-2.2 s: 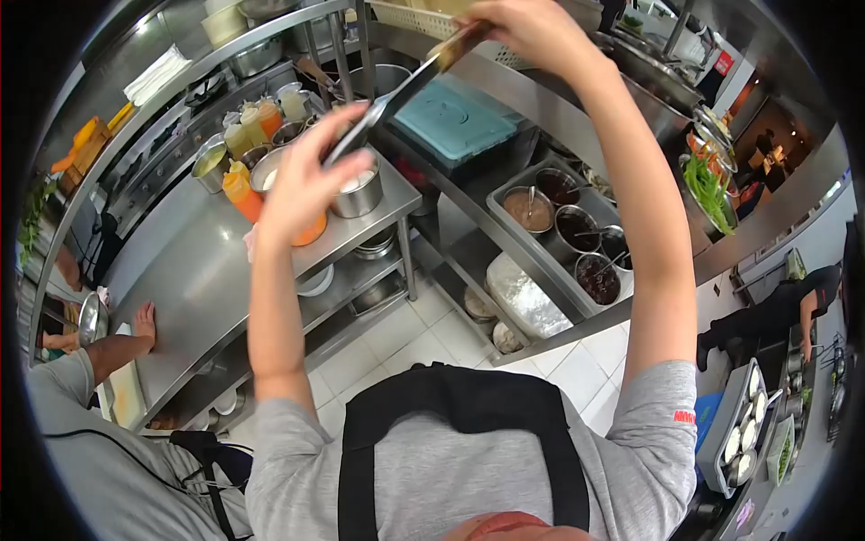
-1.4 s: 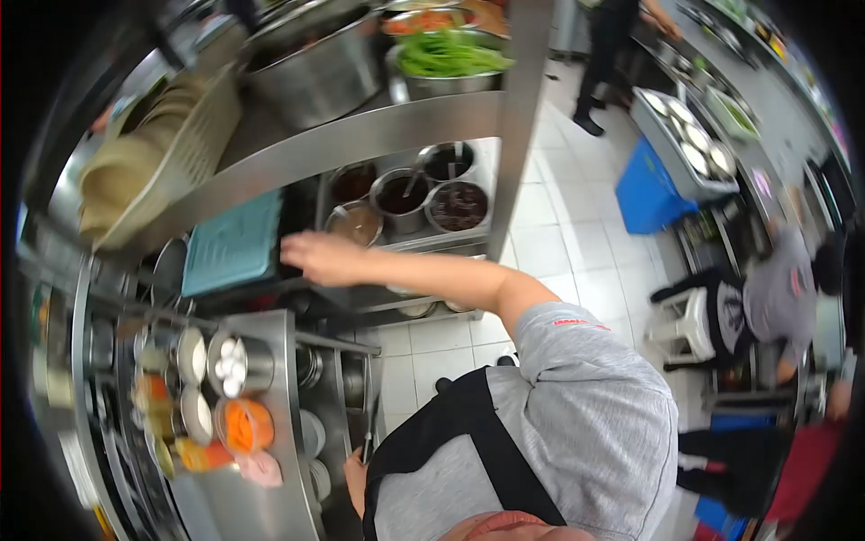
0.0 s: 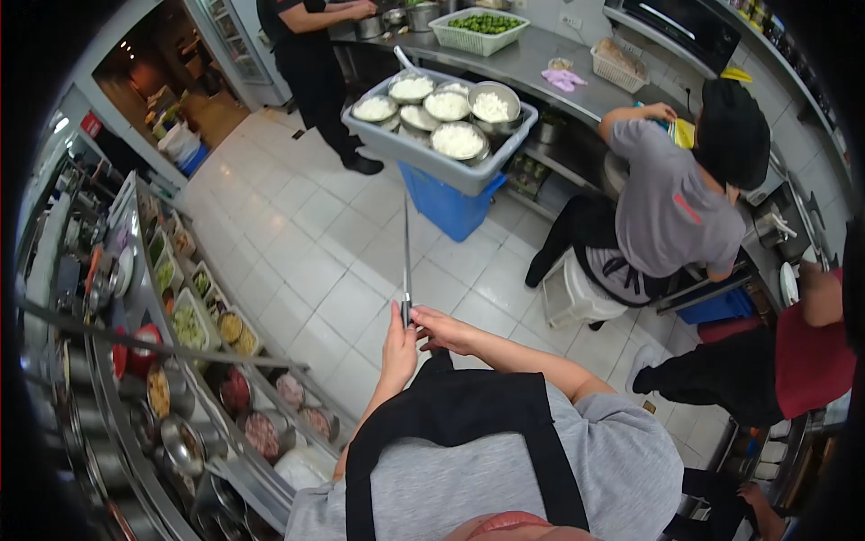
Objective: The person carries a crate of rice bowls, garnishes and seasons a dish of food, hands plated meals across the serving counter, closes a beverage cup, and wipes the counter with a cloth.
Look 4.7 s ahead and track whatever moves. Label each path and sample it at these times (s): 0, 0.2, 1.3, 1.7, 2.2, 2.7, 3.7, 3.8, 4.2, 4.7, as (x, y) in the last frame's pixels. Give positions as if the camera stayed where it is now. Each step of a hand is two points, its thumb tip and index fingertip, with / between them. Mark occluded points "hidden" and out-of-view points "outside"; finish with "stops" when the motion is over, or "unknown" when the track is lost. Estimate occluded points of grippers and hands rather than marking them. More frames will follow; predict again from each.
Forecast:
black-handled chef's knife: (407, 270) (426, 206) (528, 60) stops
left hand: (411, 323)/(392, 301) (425, 258)/(396, 225) (363, 141)/(357, 132) (338, 118)/(336, 108) (357, 100)/(354, 107) (351, 99)/(353, 105) (351, 98)/(353, 104) (351, 98)/(353, 104) (347, 99)/(344, 106) (345, 100)/(340, 106)
right hand: (410, 313)/(402, 321) (415, 237)/(412, 242) (515, 70)/(525, 64) (531, 99)/(543, 96) (494, 166)/(495, 179) (495, 164)/(496, 177) (507, 94)/(518, 86) (518, 77)/(525, 69) (552, 67)/(554, 63) (558, 68)/(559, 69)

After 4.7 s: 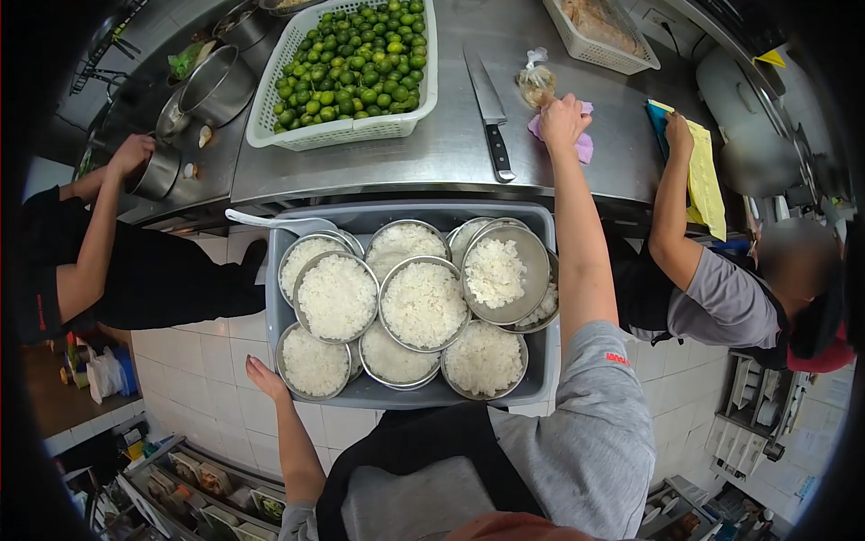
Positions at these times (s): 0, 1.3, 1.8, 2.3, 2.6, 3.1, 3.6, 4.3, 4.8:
small tied plastic bag of food: (535, 83) (545, 83) (571, 89) (521, 85) stops
left hand: (252, 359)/(248, 356) (251, 359)/(247, 356) (250, 359)/(245, 357) (254, 358)/(243, 358) (256, 355)/(247, 354) (245, 363)/(253, 351) (276, 403)/(279, 407) (445, 439)/(438, 422) (464, 449)/(463, 443)
right hand: (552, 105)/(548, 101) (545, 104)/(563, 108) (571, 103)/(578, 107) (563, 120)/(588, 111) (595, 194)/(618, 167) (529, 451)/(549, 446) (498, 507)/(507, 507) (533, 518)/(531, 520) (519, 519)/(518, 518)

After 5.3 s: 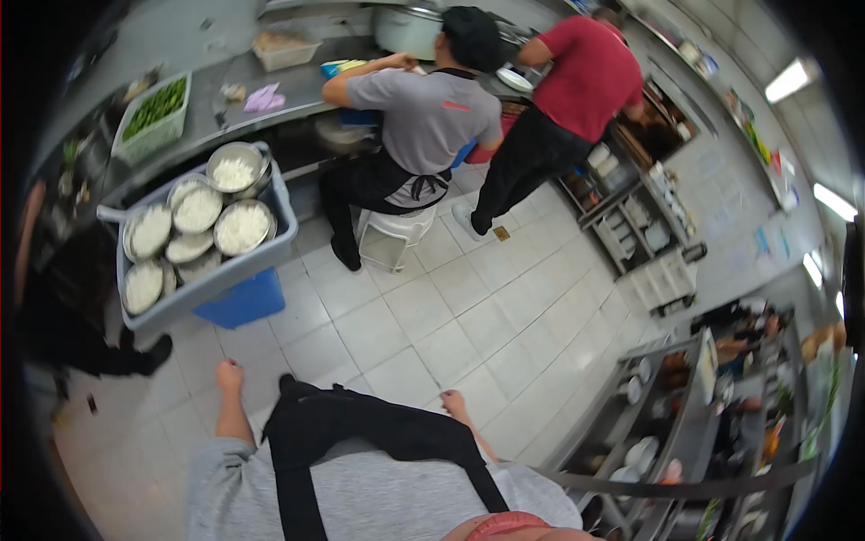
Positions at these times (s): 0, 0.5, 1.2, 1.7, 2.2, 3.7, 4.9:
left hand: (239, 368)/(235, 364) (224, 363)/(221, 362) (113, 312)/(120, 310) (119, 287)/(121, 301) (112, 294)/(123, 302) (115, 317)/(122, 323) (119, 320)/(123, 323)
right hand: (439, 391)/(442, 393) (416, 388)/(420, 391) (295, 211)/(305, 206) (278, 198)/(293, 204) stops

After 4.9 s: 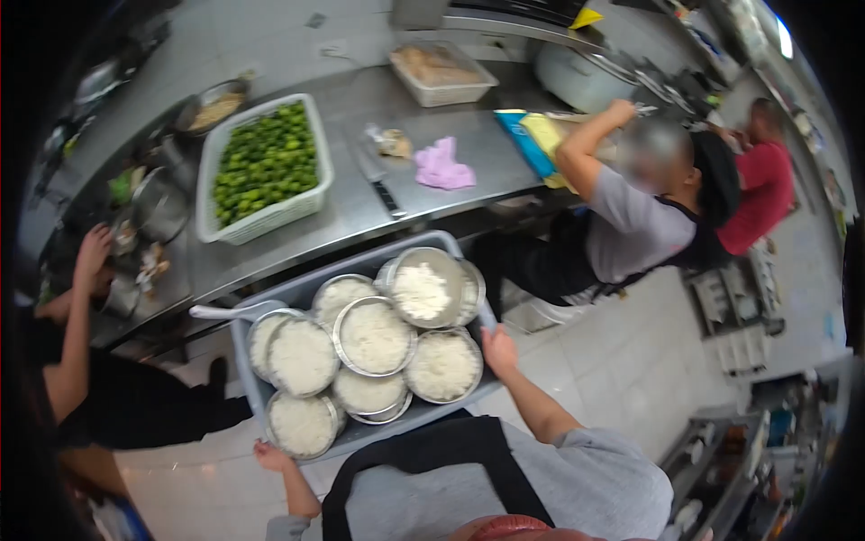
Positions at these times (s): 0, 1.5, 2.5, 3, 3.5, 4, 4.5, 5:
left hand: (258, 440)/(261, 439) (262, 434)/(263, 432) (260, 432)/(262, 430) (325, 321)/(316, 311) (560, 420)/(559, 410) (532, 503)/(534, 495) outside outside
right hand: (484, 329)/(498, 333) (496, 358)/(507, 354) (496, 360)/(506, 355) (510, 420)/(510, 428) (544, 482)/(545, 482) outside (296, 494)/(295, 492) outside

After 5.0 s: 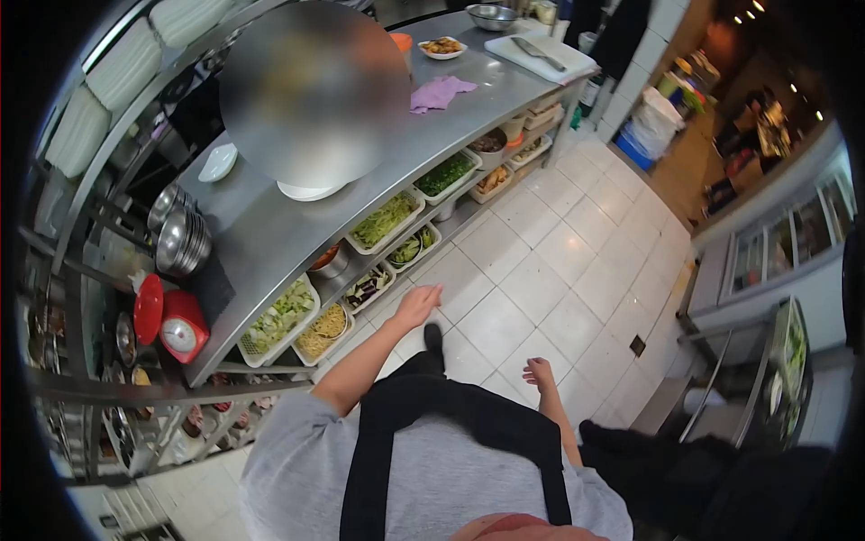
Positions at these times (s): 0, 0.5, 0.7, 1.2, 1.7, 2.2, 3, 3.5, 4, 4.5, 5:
white dish of stir-fry: (442, 47) (442, 47) (442, 47) (443, 45) (457, 54) (407, 215) (254, 517) outside outside outside outside
left hand: (439, 287)/(438, 303) (453, 182)/(460, 196) (438, 202)/(436, 211) (482, 308)/(480, 309) (524, 308)/(514, 315) (471, 367)/(462, 375) (475, 486)/(478, 483) outside outside outside outside
right hand: (527, 359)/(527, 361) (541, 155)/(538, 156) (519, 87)/(515, 90) (461, 51)/(457, 58) (477, 55)/(471, 58) (432, 187)/(418, 196) (245, 483)/(246, 493) (214, 536)/(217, 540) (180, 535)/(182, 538) outside outside

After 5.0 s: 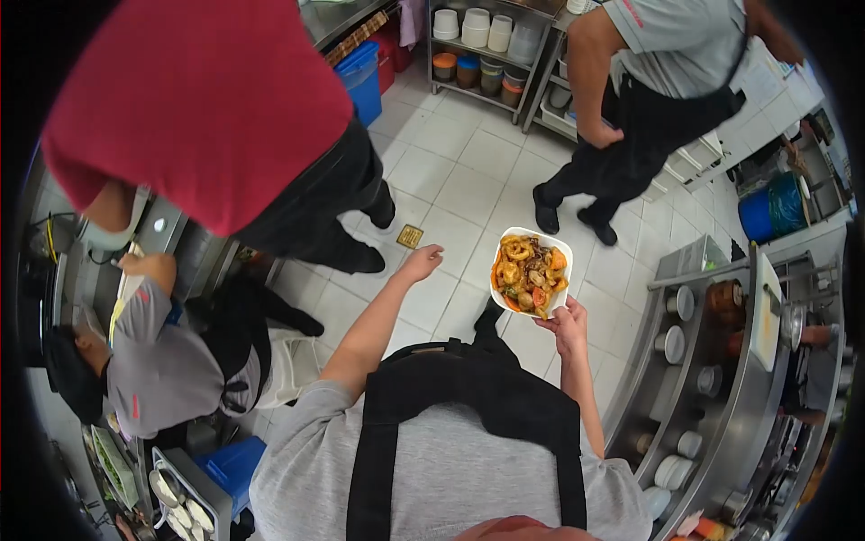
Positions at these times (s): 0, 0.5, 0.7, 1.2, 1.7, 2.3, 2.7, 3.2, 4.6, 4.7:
white dish of stir-fry: (530, 272) (498, 108) (475, 69) (466, 34) outside (380, 11) (336, 27) (323, 32) stops
left hand: (440, 259)/(440, 251) (418, 267)/(414, 269) (423, 264)/(422, 269) (414, 95)/(413, 96) (402, 134)/(402, 141) (418, 77)/(413, 83) (348, 44)/(347, 50) (214, 104)/(210, 110) (293, 3)/(286, 2) outside
right hand: (557, 310)/(550, 292) (529, 123)/(518, 121) (504, 79)/(494, 79) (491, 40)/(485, 42) (516, 6)/(514, 8) (399, 7)/(394, 10) (354, 18)/(350, 22) (340, 21)/(340, 27) (409, 6)/(406, 10) (421, 5)/(417, 10)

